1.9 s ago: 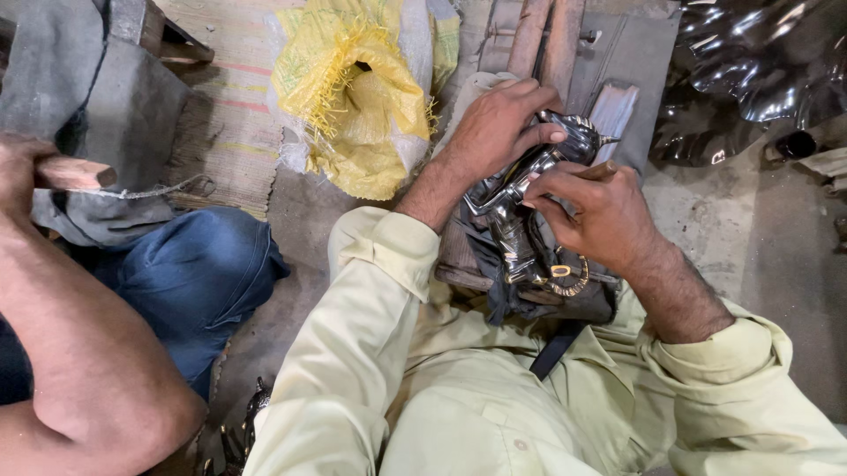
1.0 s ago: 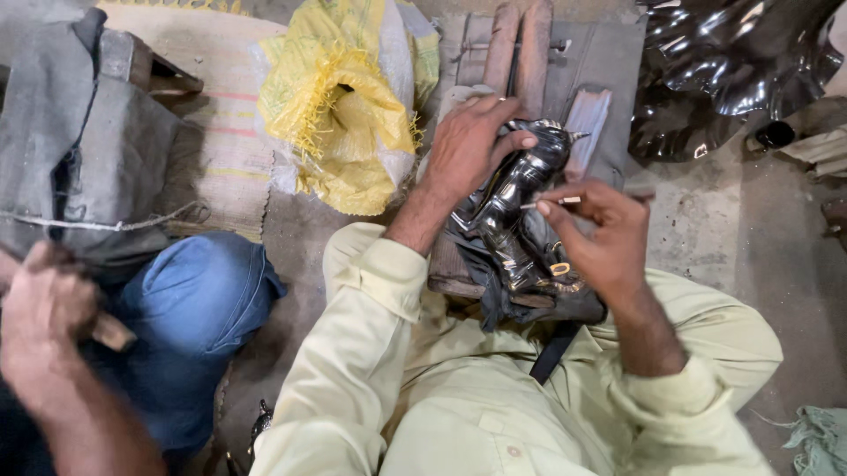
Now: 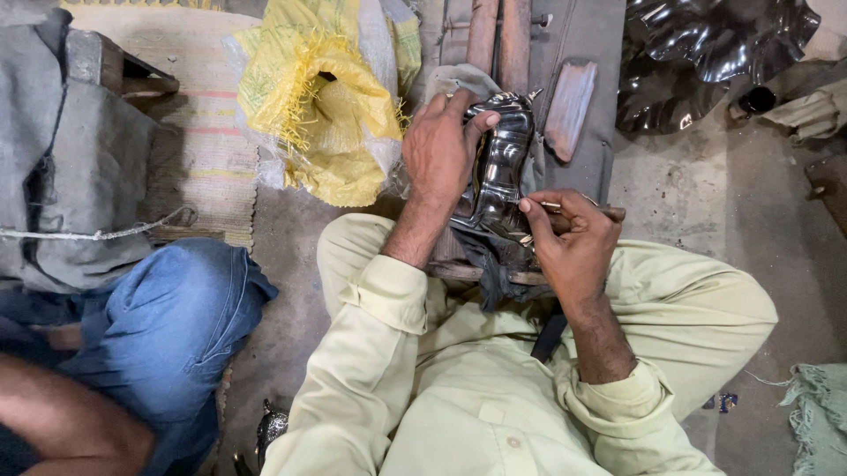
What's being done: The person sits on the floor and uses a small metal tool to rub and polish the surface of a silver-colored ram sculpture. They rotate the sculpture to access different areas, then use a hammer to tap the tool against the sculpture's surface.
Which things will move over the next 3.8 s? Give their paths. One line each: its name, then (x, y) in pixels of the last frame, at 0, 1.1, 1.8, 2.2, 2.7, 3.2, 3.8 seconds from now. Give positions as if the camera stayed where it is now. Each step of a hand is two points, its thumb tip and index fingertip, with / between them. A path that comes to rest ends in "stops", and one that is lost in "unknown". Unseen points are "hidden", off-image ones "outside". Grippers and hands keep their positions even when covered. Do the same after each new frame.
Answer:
small metal tool with brown handle: (572, 210) (570, 210) (564, 222) (564, 228) (555, 176) (531, 167) (541, 169)
left hand: (499, 115)/(474, 101) (498, 115)/(475, 102) (498, 116)/(472, 101) (496, 111)/(473, 96) (520, 117)/(512, 96) stops
right hand: (527, 204)/(533, 200) (526, 202)/(532, 196) (521, 217)/(526, 208) (519, 226)/(522, 216) (513, 194)/(510, 183) (493, 185)/(491, 175) (511, 194)/(506, 190)

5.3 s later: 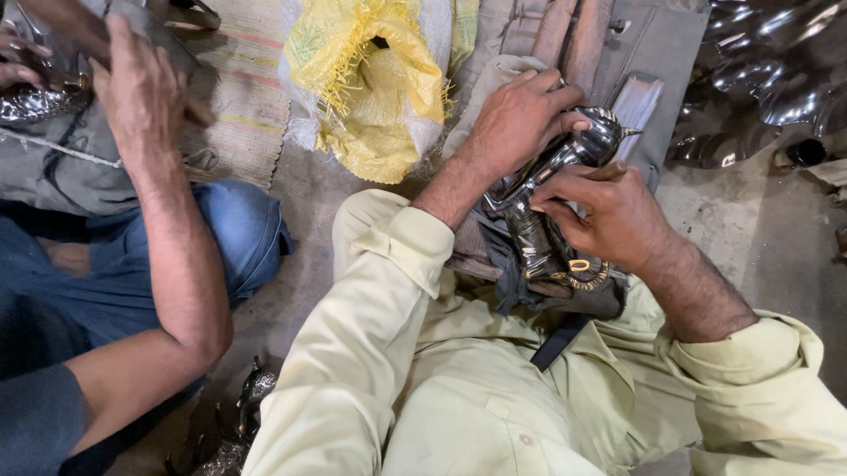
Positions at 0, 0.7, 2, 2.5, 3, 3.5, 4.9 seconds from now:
dark shiny metal ram sculpture: (533, 188) (533, 189) (549, 227) (579, 205) (576, 204) (571, 205) (559, 200)
small metal tool with brown handle: (582, 181) (585, 179) hidden (571, 332) (615, 381) (684, 213) (643, 190)
left hand: (585, 126)/(576, 100) (586, 124)/(577, 101) (520, 142)/(503, 149) (560, 99)/(564, 73) (600, 146)/(596, 121) (598, 125)/(596, 109) (598, 122)/(597, 102)
right hand: (543, 208)/(540, 198) (562, 213)/(551, 205) (595, 285)/(572, 283) (572, 288)/(577, 304) (596, 340)/(601, 373) (622, 205)/(635, 193) (593, 188)/(596, 179)

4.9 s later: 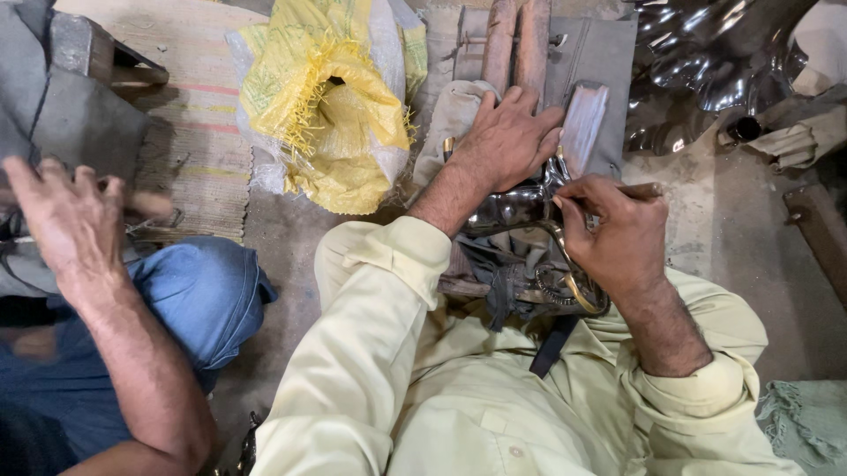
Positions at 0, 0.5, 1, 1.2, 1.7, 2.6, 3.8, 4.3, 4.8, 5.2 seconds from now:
dark shiny metal ram sculpture: (532, 212) (532, 210) (536, 210) (534, 209) (534, 210) (535, 210) (542, 211) (546, 209) (552, 206) (556, 204)
small metal tool with brown handle: (609, 196) (608, 201) (614, 197) (607, 187) (605, 192) (603, 212) (609, 152) (613, 150) (612, 148) (612, 141)
right hand: (563, 199)/(564, 190) (563, 209)/(564, 200) (563, 200)/(567, 191) (560, 188)/(567, 181) (557, 193)/(562, 186) (565, 219)/(563, 211) (571, 183)/(569, 173) (578, 187)/(573, 177) (586, 190)/(580, 181) (594, 187)/(585, 180)

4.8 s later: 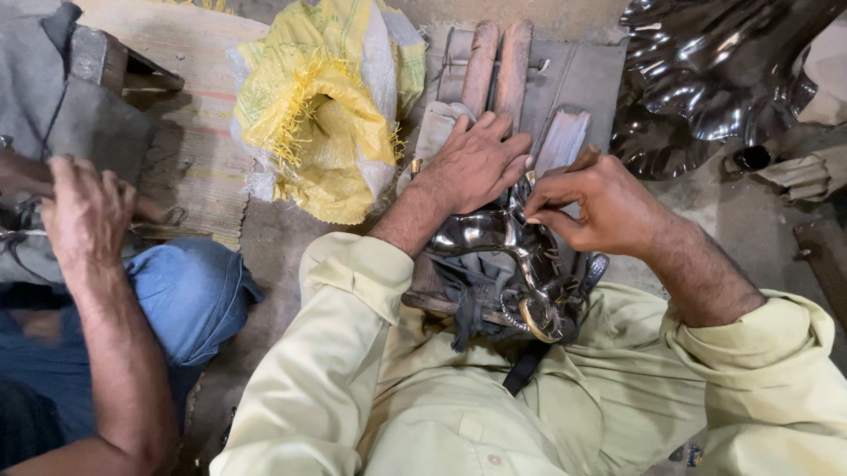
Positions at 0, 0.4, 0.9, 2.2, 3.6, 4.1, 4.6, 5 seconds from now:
small metal tool with brown handle: (562, 182) (563, 175) (558, 166) (561, 173) (601, 218) (599, 243) (595, 245) (597, 262)
right hand: (537, 222)/(531, 213) (546, 219)/(536, 212) (555, 213)/(541, 208) (539, 217)/(531, 205) (561, 220)/(563, 213) (559, 229)/(565, 223) (559, 232)/(563, 228) (560, 247)/(574, 235)

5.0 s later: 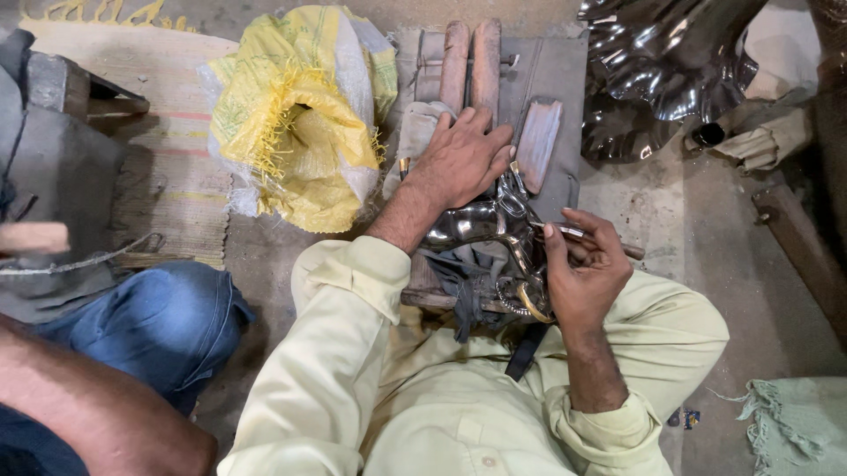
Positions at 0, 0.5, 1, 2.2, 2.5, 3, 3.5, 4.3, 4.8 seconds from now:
small metal tool with brown handle: (588, 238) (584, 240) (582, 247) (582, 240) (577, 243) (567, 248) (585, 240) (584, 231) (590, 229)
right hand: (552, 228)/(564, 215) (551, 227)/(557, 221) (542, 235)/(549, 226) (546, 225)/(552, 217) (539, 232)/(545, 225) (531, 243)/(536, 236) (543, 236)/(549, 226) (545, 241)/(546, 231) (550, 246)/(551, 239)

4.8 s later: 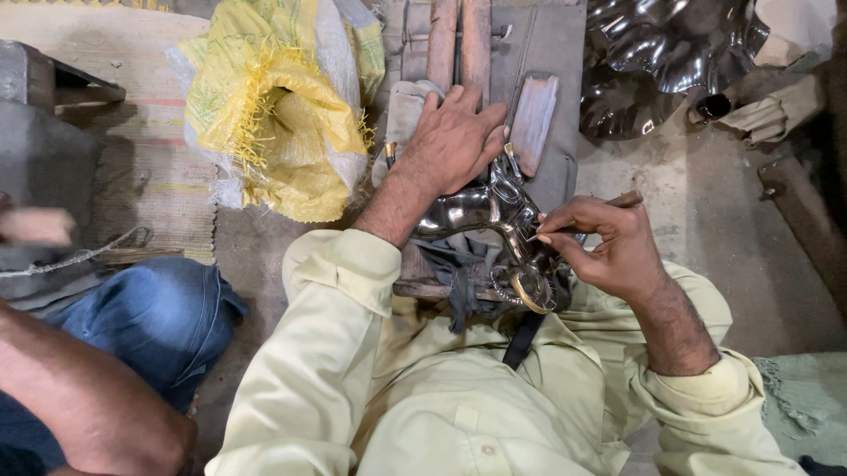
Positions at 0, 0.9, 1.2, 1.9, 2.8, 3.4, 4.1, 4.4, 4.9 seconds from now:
small metal tool with brown handle: (589, 217) (559, 197) (553, 197) (556, 202) (552, 175) (549, 163) (555, 149) (562, 179) (497, 296)
right hand: (546, 236)/(546, 228) (511, 200)/(517, 190) (508, 199)/(513, 192) (513, 210)/(515, 204) (513, 199)/(514, 188) (521, 202)/(515, 190) (535, 198)/(528, 188) (524, 200)/(522, 193) (465, 316)/(494, 309)

